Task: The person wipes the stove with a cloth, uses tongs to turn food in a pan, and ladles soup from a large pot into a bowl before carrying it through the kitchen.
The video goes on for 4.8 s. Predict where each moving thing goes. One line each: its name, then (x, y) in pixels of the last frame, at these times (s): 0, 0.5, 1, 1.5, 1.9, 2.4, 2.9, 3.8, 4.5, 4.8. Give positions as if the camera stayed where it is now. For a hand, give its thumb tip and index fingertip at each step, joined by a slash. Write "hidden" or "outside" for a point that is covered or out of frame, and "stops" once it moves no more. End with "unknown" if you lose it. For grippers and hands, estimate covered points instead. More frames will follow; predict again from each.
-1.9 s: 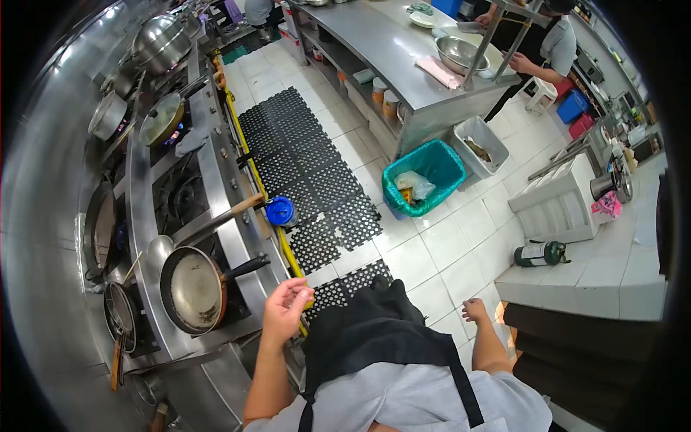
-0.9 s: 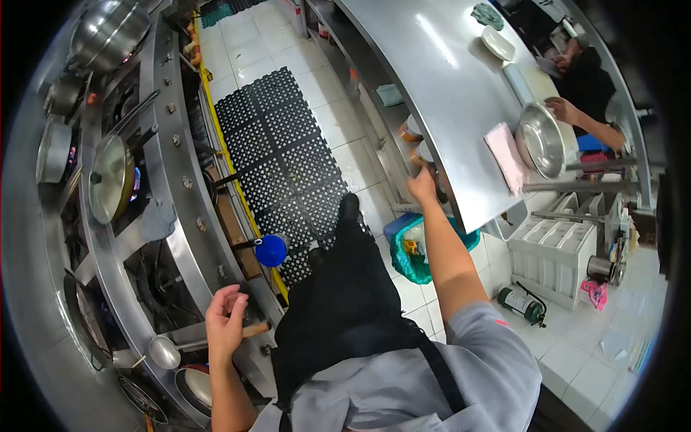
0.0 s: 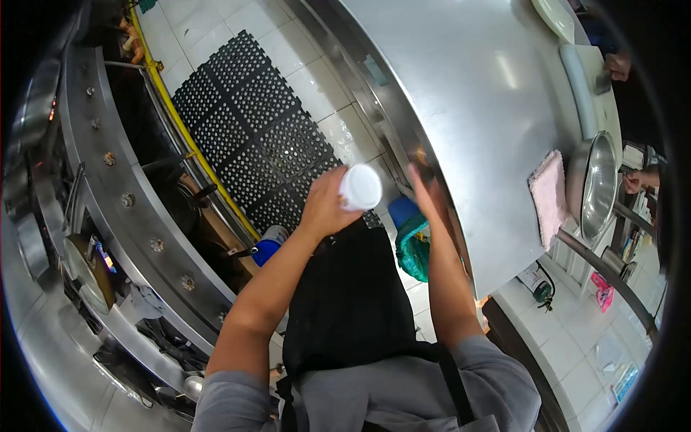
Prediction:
orange canister with white lid: (358, 189) (311, 266) (377, 312) (419, 298) (461, 274) (555, 244) (589, 204) (606, 98) (568, 6) outside
orange canister with white lid: (422, 161) (370, 242) (440, 366) (420, 388) (497, 340) (589, 303) (604, 267) (648, 160) (623, 82) (610, 59)
left hand: (360, 207)/(346, 164) (320, 303)/(291, 275) (388, 366)/(391, 344) (443, 337)/(442, 323) (483, 308)/(486, 290) (571, 274)/(581, 255) (608, 228)/(613, 210) (628, 115)/(625, 98) unknown
right hand: (411, 167)/(427, 156) (378, 245)/(384, 221) (439, 363)/(455, 358) (426, 383)/(435, 382) (496, 343)/(506, 336) (586, 304)/(595, 305) (604, 266)/(609, 266) (647, 163)/(649, 155) (623, 100)/(620, 98) (610, 58)/(608, 54)

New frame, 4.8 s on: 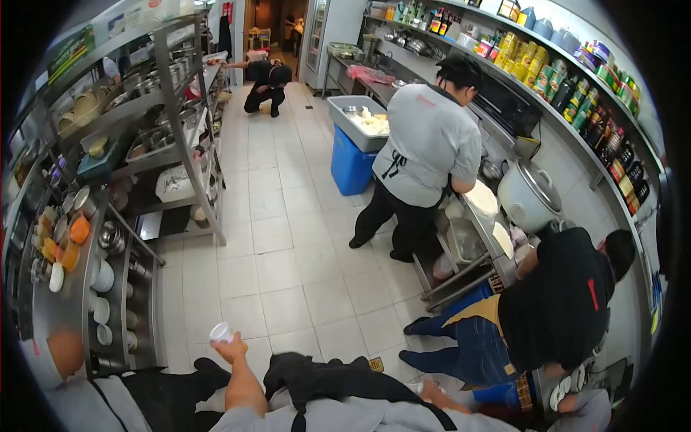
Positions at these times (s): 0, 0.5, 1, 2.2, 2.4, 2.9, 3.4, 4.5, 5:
orange canister with white lid: (222, 335) (221, 323) (222, 182) (249, 105) (270, 86) (312, 56) (326, 41) (369, 45) (357, 44)
orange canister with white lid: (417, 389) (377, 257) hidden (326, 68) (329, 70) (347, 56) (363, 41) (430, 30) (452, 36)
left hand: (238, 331)/(215, 335) (231, 312)/(219, 324) (226, 172)/(213, 183) (259, 105)/(248, 105) (265, 108)/(256, 106) (315, 57)/(311, 55) (328, 42)/(326, 40) (368, 45)/(371, 43) (357, 44)/(358, 42)
right hand: (410, 393)/(425, 375) (373, 259)/(383, 244) (375, 220)/(380, 214) (327, 70)/(332, 67) (329, 71)/(335, 67) (346, 54)/(354, 52) (362, 39)/(368, 36) (421, 22)/(426, 19) (443, 31)/(445, 26)

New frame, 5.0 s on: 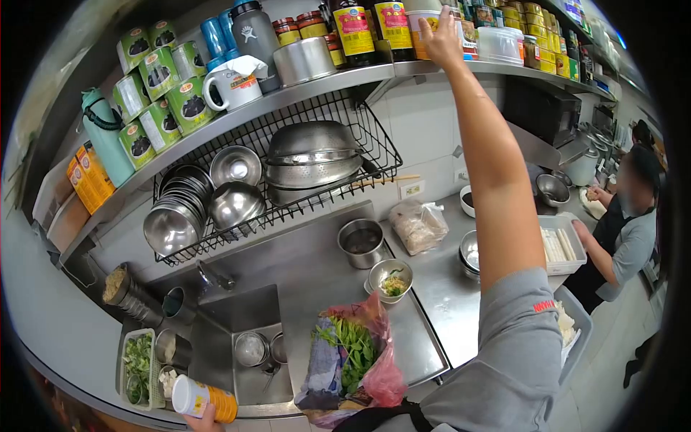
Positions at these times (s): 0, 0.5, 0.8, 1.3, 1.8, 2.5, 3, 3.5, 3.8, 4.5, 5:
orange canister with white lid: (204, 401) (206, 394) (228, 371) (372, 205) (442, 41) (417, 4) hidden hidden hidden hidden hidden
orange canister with white lid: (428, 36) (429, 32) (426, 30) (409, 35) (410, 36) (410, 36) hidden hidden hidden hidden hidden
left hand: (209, 403)/(185, 387) (215, 397)/(194, 382) (234, 376)/(213, 357) (396, 224)/(352, 176) (465, 29)/(425, 16) (450, 247)/(440, 215) outside outside outside unknown
right hand: (415, 32)/(430, 12) (412, 35)/(451, 14) (413, 33)/(445, 15) (422, 41)/(436, 38) (457, 39)/(452, 31) (406, 1)/outside (399, 14)/outside (117, 352)/(84, 310) outside outside unknown

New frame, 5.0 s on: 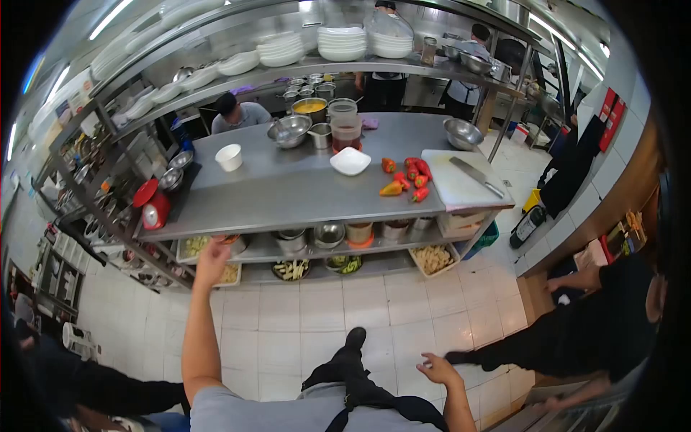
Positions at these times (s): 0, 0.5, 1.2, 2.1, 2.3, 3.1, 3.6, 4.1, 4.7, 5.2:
white square bowl: (341, 30) (341, 30) (341, 30) (353, 29) (366, 24) (519, 265) (552, 269) (563, 241) (554, 185) (540, 150)
left hand: (227, 249)/(224, 237) (288, 46)/(280, 41) (293, 34)/(285, 36) (348, 32)/(341, 30) (361, 38)/(357, 36) (507, 258)/(515, 248) (428, 264)/(420, 267) (520, 236)/(514, 237) (497, 226)/(490, 228) (501, 163)/(497, 166)
right hand: (417, 365)/(424, 352) (444, 290)/(451, 284) (449, 276)/(454, 273) (452, 294)/(459, 293) (450, 295)/(456, 292) (515, 286)/(512, 277) (553, 280)/(550, 278) (568, 250)/(564, 250) (560, 189)/(555, 187) (546, 153)/(542, 152)

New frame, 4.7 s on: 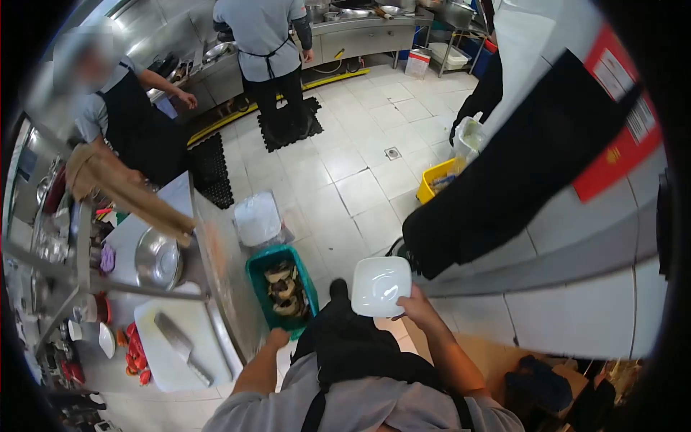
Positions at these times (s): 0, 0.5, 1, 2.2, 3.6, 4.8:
white square bowl: (381, 286) (377, 157) (411, 75) (446, 32) (453, 24) (467, 22)
steel stockpot lid: (458, 4) (458, 4) (458, 4) (458, 4) (458, 4) (488, 24)
left hand: (292, 333)/(284, 334) (307, 192)/(302, 199) (310, 152)/(307, 154) (388, 62)/(383, 64) (452, 19)/(451, 22) (467, 20)/(464, 22)
right hand: (398, 298)/(394, 280) (392, 162)/(386, 154) (423, 77)/(419, 74) (452, 33)/(451, 34) outside (488, 17)/(488, 17)

